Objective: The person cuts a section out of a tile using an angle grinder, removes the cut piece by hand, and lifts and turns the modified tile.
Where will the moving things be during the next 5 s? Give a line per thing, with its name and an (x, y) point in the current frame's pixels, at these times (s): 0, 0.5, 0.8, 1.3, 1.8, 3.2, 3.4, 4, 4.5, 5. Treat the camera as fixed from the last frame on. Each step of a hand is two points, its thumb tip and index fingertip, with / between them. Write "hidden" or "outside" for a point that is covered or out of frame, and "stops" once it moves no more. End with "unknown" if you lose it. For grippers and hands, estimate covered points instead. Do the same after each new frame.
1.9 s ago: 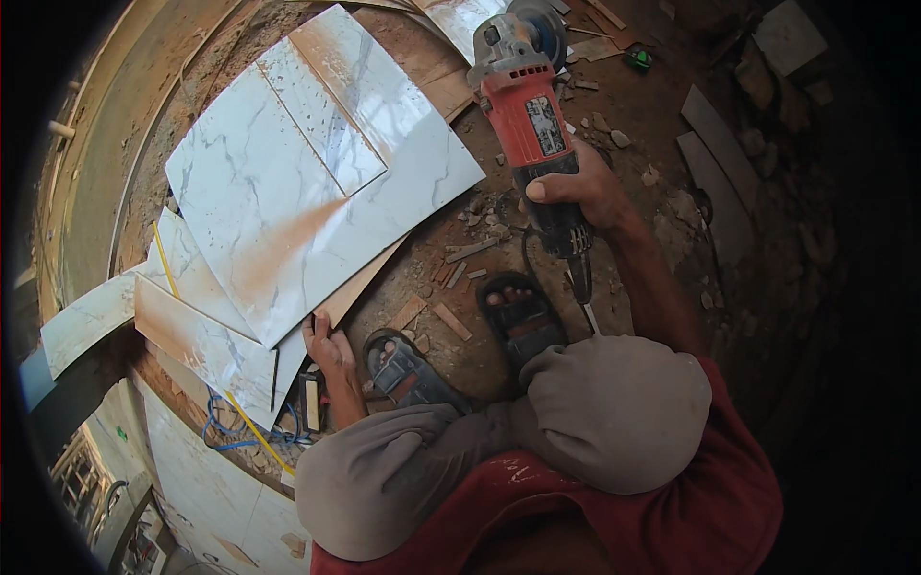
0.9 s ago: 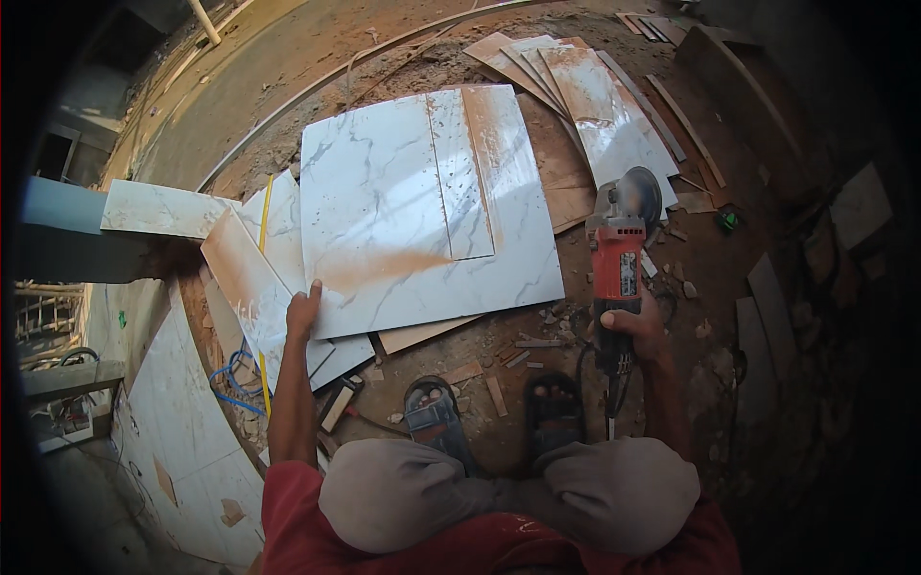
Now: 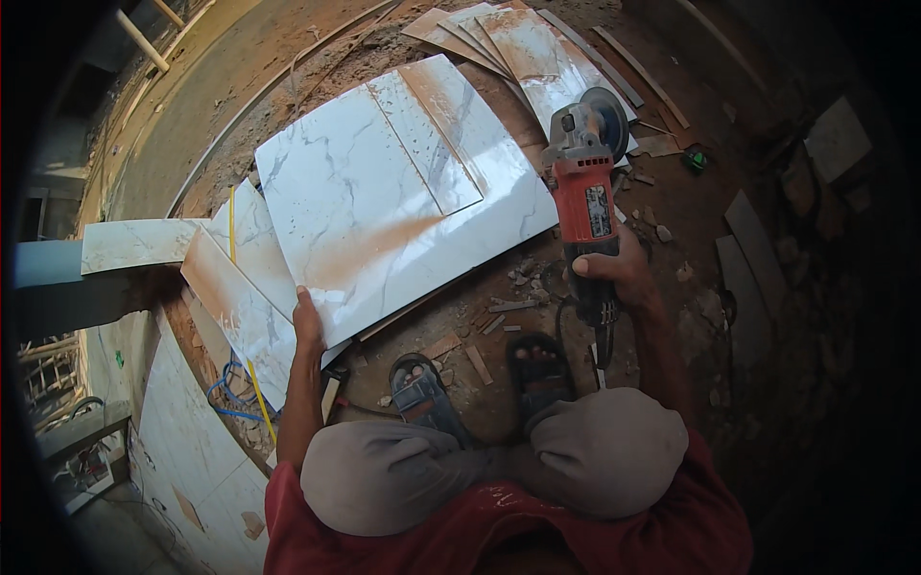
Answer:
red angle grinder: (587, 210) (583, 220) (537, 176) (439, 105) (390, 90) stops
left hand: (301, 286)/(323, 289) (324, 298)/(330, 316) (333, 301)/(344, 319) (351, 303)/(323, 272) (381, 313)/(338, 259) stops
right hand: (579, 262)/(576, 223) (566, 267)/(566, 227) (540, 220)/(537, 190) (443, 135)/(446, 123) (391, 117)/(397, 115) (385, 113)/(394, 116) (383, 108)/(393, 112) (380, 106)/(398, 93) (383, 107)/(393, 104) (382, 108)/(389, 107)

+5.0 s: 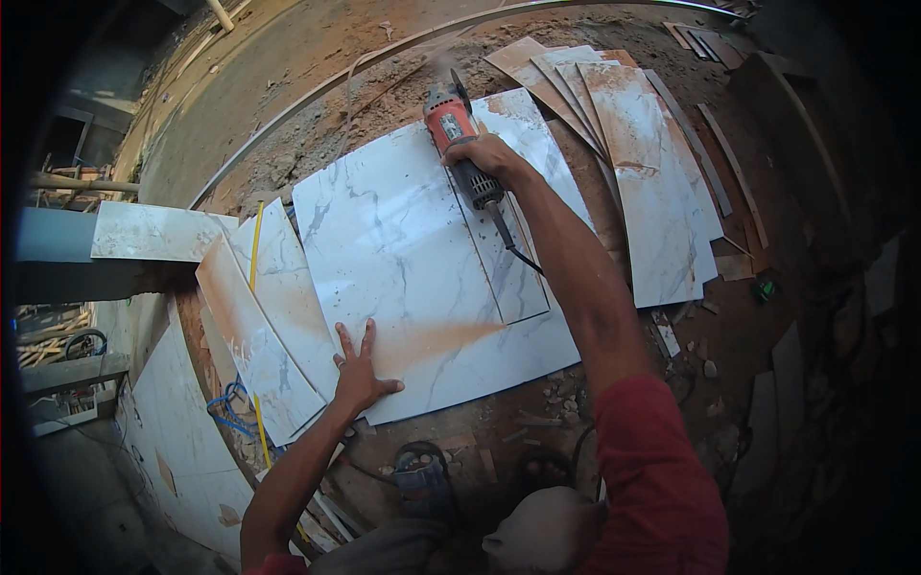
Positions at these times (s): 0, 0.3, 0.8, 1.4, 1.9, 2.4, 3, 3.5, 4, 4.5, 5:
red angle grinder: (453, 132) (456, 136) (457, 137) (461, 141) (462, 146) (464, 150) (466, 156) (469, 160) (470, 164) (472, 168) (475, 173)
right hand: (447, 161)/(455, 159) (450, 166)/(458, 166) (449, 167)/(458, 169) (455, 175)/(463, 176) (456, 179)/(465, 179) (460, 184)/(470, 184) (461, 189)/(473, 191) (463, 193)/(474, 195) (465, 200)/(473, 198) (467, 201)/(475, 201) (470, 209)/(476, 205)

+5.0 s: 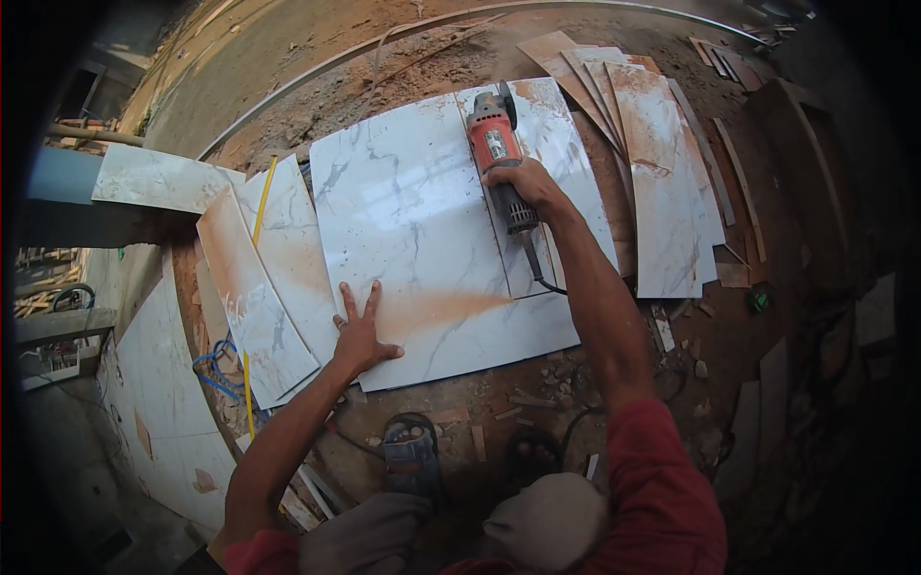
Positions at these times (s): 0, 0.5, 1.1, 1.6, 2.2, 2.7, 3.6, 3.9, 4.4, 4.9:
red angle grinder: (497, 149) (496, 155) (501, 163) (501, 166) (503, 174) (504, 177) (509, 190) (508, 193) (511, 198) (514, 204)
right hand: (488, 183)/(493, 180) (490, 187)/(495, 185) (492, 196)/(499, 190) (493, 200)/(501, 193) (495, 207)/(502, 198) (497, 212)/(504, 205) (502, 224)/(508, 212) (501, 229)/(507, 214) (502, 234)/(508, 219) (504, 240)/(510, 224)

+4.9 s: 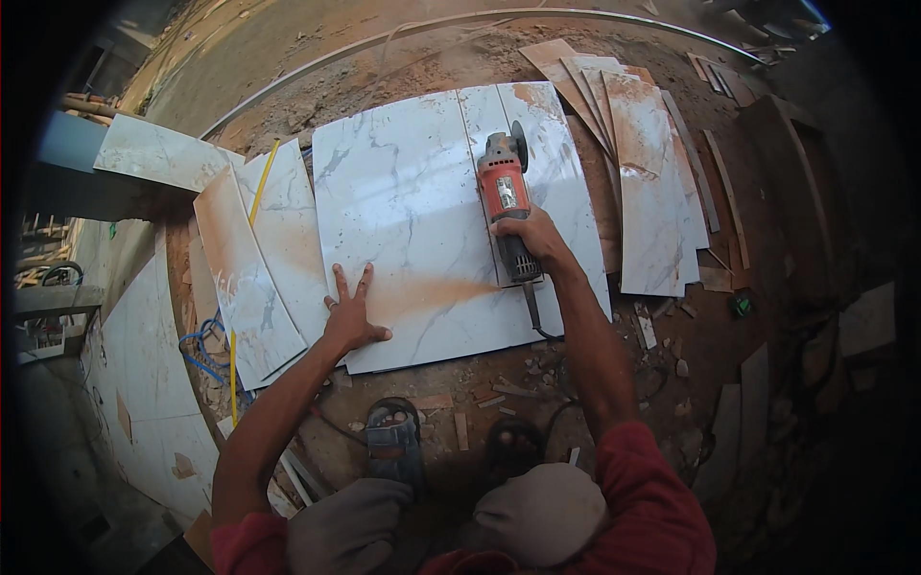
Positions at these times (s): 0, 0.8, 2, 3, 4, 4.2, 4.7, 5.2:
red angle grinder: (507, 197) (508, 210) (510, 219) (512, 229) (514, 240) (517, 242) (513, 243) (514, 249)
left hand: (387, 338)/(365, 263) (386, 339)/(365, 264) (388, 338)/(368, 263) (386, 337)/(367, 263) (387, 337)/(364, 263) (407, 323)/(378, 265) (524, 246)/(517, 261) (532, 249)/(525, 260)
right hand: (496, 229)/(502, 216) (499, 242)/(503, 228) (503, 253)/(507, 241) (503, 264)/(510, 250) (506, 275)/(510, 260) (507, 277)/(513, 262) (506, 276)/(507, 260) (504, 284)/(507, 264)

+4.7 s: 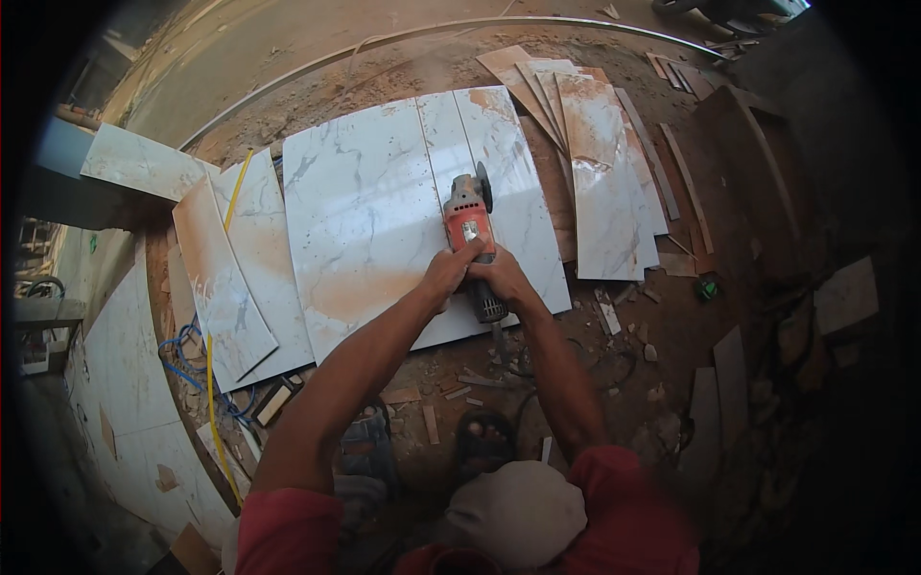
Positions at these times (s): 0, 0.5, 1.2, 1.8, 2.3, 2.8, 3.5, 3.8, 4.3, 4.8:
red angle grinder: (471, 237) (472, 243) (471, 248) (473, 252) (476, 255) (470, 260) (474, 269) (471, 272) (474, 279) (476, 284)
left hand: (481, 238)/(477, 255) (489, 241)/(484, 254) (488, 247)/(486, 260) (490, 255)/(487, 267) (488, 258)/(485, 270) (488, 265)/(484, 277) (490, 272)/(488, 282) (490, 276)/(488, 286) (495, 283)/(491, 294) (493, 289)/(491, 299)
right hand: (464, 267)/(466, 253) (463, 275)/(467, 258) (463, 280)/(469, 264) (466, 286)/(470, 270) (464, 293)/(469, 276) (463, 299)/(470, 284) (468, 308)/(473, 291) (467, 313)/(476, 293) (469, 317)/(477, 298) (471, 323)/(478, 303)

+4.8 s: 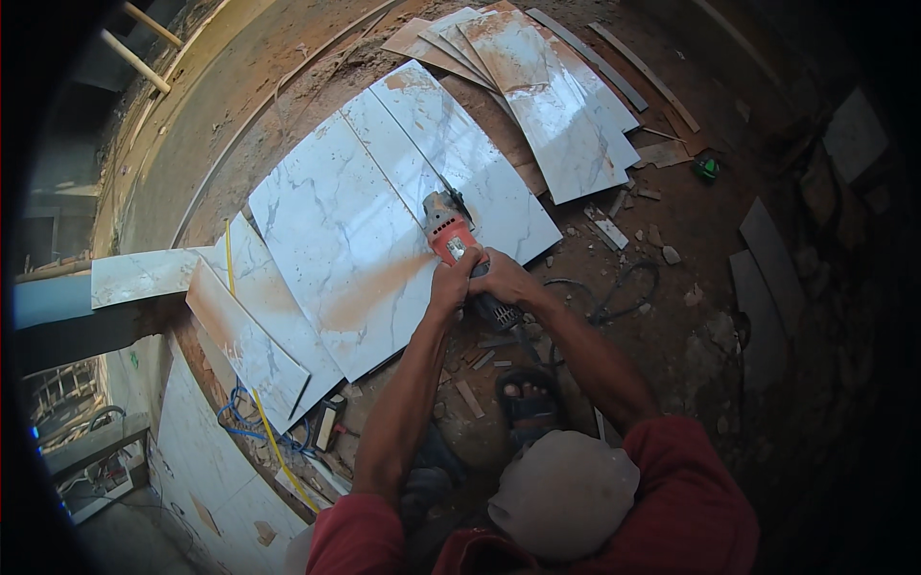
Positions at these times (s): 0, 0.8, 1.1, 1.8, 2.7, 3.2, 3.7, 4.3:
red angle grinder: (458, 250) (463, 256) (467, 257) (469, 259) (344, 169) (324, 137) (325, 142) (332, 139)
left hand: (473, 248)/(478, 259) (478, 255)/(482, 265) (481, 258)/(484, 266) (488, 264)/(486, 275) (359, 160)/(368, 167) (339, 129)/(345, 136) (339, 134)/(345, 143) (345, 133)/(351, 142)
right hand: (464, 289)/(471, 267) (468, 297)/(476, 271) (470, 298)/(478, 270) (476, 302)/(479, 274) (358, 206)/(374, 175) (333, 178)/(346, 158) (332, 179)/(349, 157) (337, 174)/(353, 158)

